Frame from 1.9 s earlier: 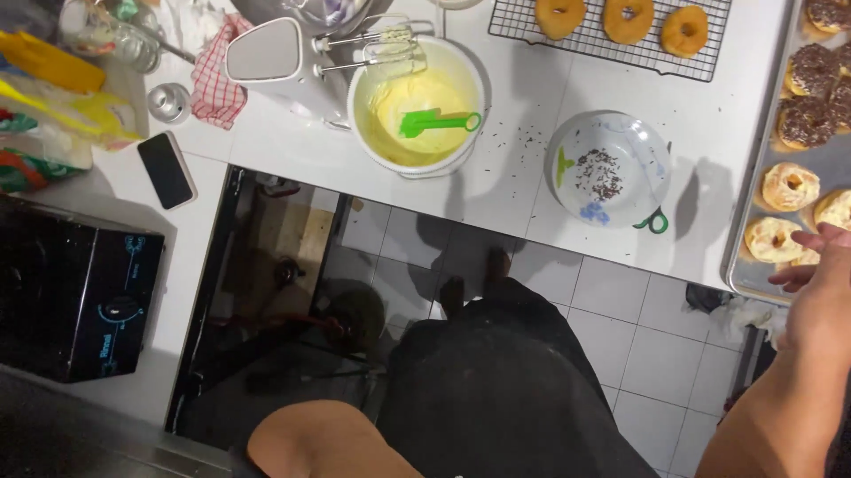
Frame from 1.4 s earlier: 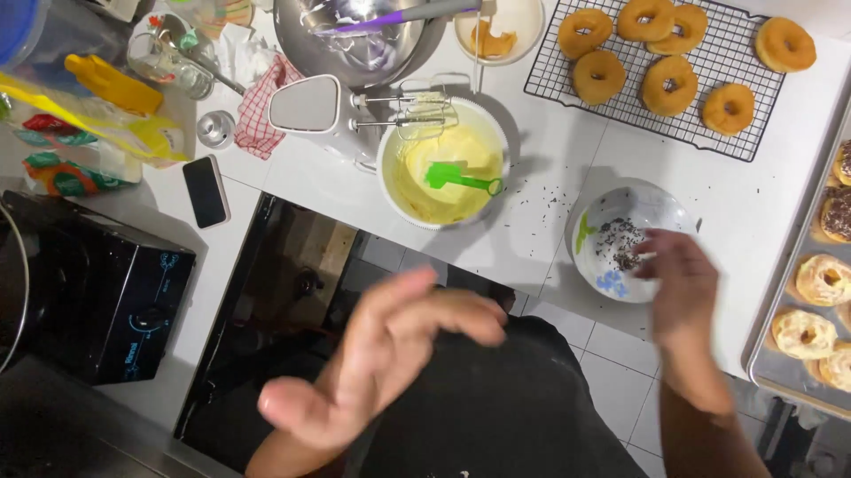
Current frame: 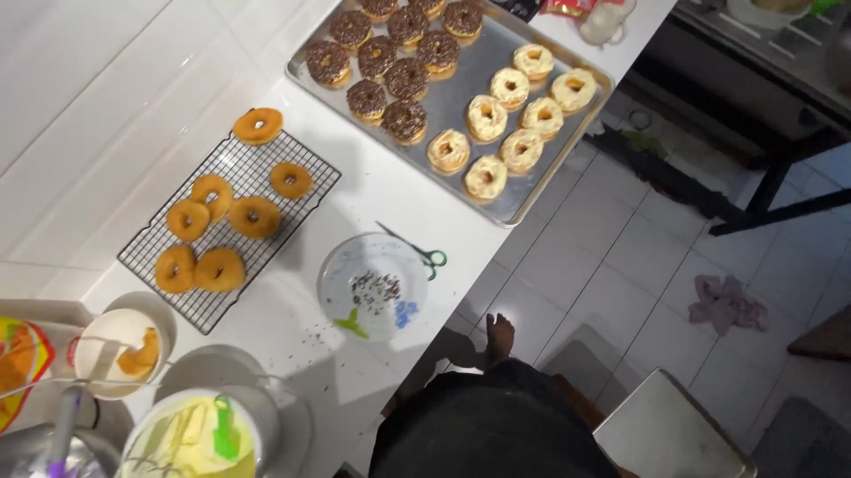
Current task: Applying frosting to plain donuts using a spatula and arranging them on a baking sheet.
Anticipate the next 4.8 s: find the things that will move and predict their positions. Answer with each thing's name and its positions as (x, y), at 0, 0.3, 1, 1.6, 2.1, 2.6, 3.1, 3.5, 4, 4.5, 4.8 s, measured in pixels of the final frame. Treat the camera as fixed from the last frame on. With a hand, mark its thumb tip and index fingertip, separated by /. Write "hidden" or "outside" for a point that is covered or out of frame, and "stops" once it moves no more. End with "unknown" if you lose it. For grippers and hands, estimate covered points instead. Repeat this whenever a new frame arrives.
plain donut: (187, 219) (187, 219) (187, 219) (187, 219) (187, 219) (161, 263) (148, 247) (125, 232) stops
plain donut: (175, 268) (175, 268) (175, 268) (175, 268) (175, 268) (198, 263) (174, 244) (147, 233) stops
plain donut: (211, 195) (211, 195) (211, 195) (211, 195) (211, 195) (177, 216) (173, 210) (160, 204) (159, 197) (110, 227) (109, 233)
plain donut: (207, 194) (207, 194) (207, 194) (207, 194) (207, 194) (200, 190) (189, 190) (179, 184) (179, 184) (191, 200) (160, 169)
plain donut: (254, 216) (254, 216) (254, 216) (254, 216) (254, 216) (243, 212) (232, 215) (225, 210) stops
plain donut: (290, 179) (290, 179) (290, 179) (290, 179) (290, 179) (285, 177) (281, 194) stops
plain donut: (258, 126) (258, 126) (258, 126) (258, 126) (258, 126) (246, 125) (211, 162) (204, 160) (196, 151) (193, 185) (181, 166)
right hand: (613, 395)/(597, 421) (662, 327)/(629, 354) (601, 92)/(612, 41) (667, 147)/(658, 124) (581, 139)/(589, 143) (228, 114)/(231, 90) (220, 147)/(217, 140) (217, 170)/(209, 134) (213, 170)/(186, 136) (197, 192)/(196, 168) (183, 168)/(175, 147)

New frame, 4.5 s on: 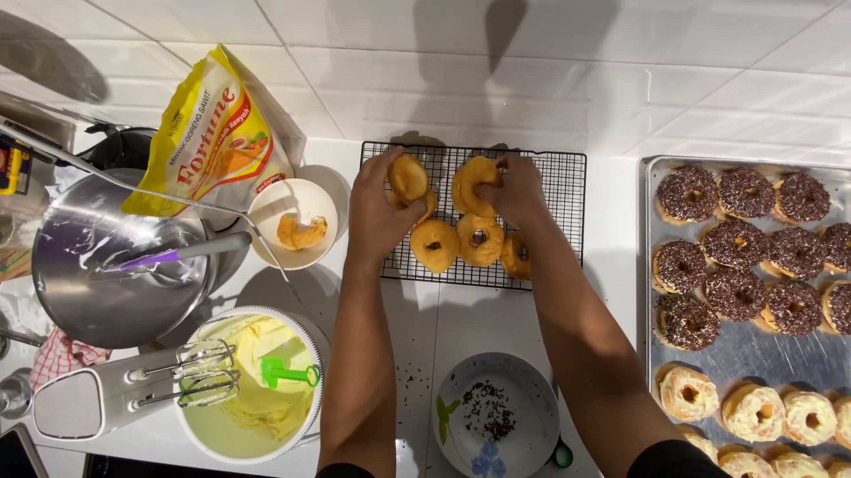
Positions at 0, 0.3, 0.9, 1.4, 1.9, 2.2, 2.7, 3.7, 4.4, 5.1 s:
plain donut: (435, 244) (435, 244) (435, 244) (435, 244) (435, 244) (435, 244) (435, 244) (435, 244) (438, 265) (492, 243)
plain donut: (408, 178) (403, 184) (415, 185) (420, 192) (453, 187) (512, 189) (499, 181) stops
plain donut: (465, 190) (485, 157) (504, 154) (497, 157) (499, 144) stops
plain donut: (480, 239) (480, 239) (480, 239) (480, 239) (480, 239) (480, 239) (483, 235) (497, 218) stops
plain donut: (517, 256) (517, 256) (517, 256) (517, 256) (517, 256) (517, 256) (524, 253) (502, 201) stops
plain donut: (481, 182) (500, 174) (507, 166) (491, 171) (495, 166) stops
left hand: (422, 202)/(401, 149) (420, 206)/(394, 152) (432, 210)/(407, 157) (436, 215)/(412, 163) (458, 204)/(443, 157) (494, 193)/(512, 172) (479, 233)/(466, 205) (490, 228)/(472, 210) (438, 284)/(420, 255) (420, 232)/(397, 196)
right hand: (478, 190)/(498, 168) (500, 177)/(513, 147) (512, 170)/(541, 167) (493, 179)/(517, 161) (490, 173)/(514, 153) (519, 184)/(531, 151) (535, 253)/(543, 228) (526, 217)/(527, 210) (522, 247)/(541, 224) (534, 265)/(559, 242)

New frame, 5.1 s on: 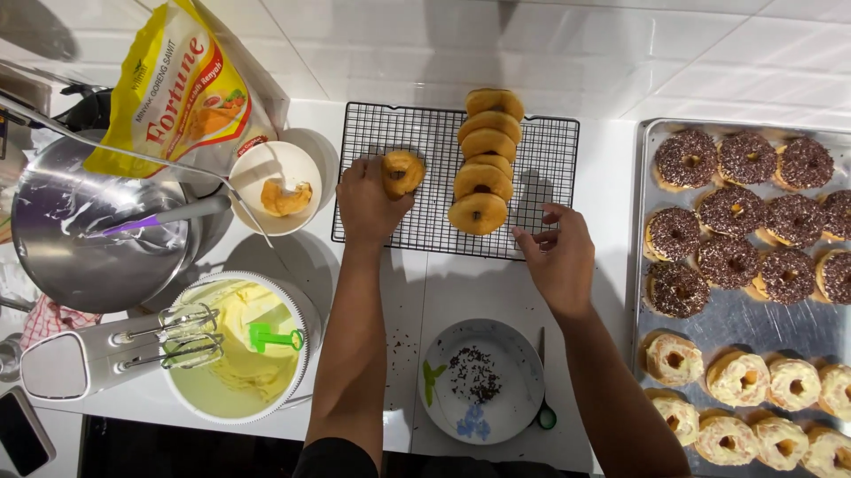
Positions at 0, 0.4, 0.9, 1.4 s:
plain donut: (402, 173) (469, 232) (472, 238) (472, 238)
left hand: (405, 200)/(381, 162) (462, 247)/(453, 219) (477, 286)/(437, 247) outside
right hand: (519, 233)/(545, 209) (550, 247)/(580, 224) (575, 309)/(587, 275) outside

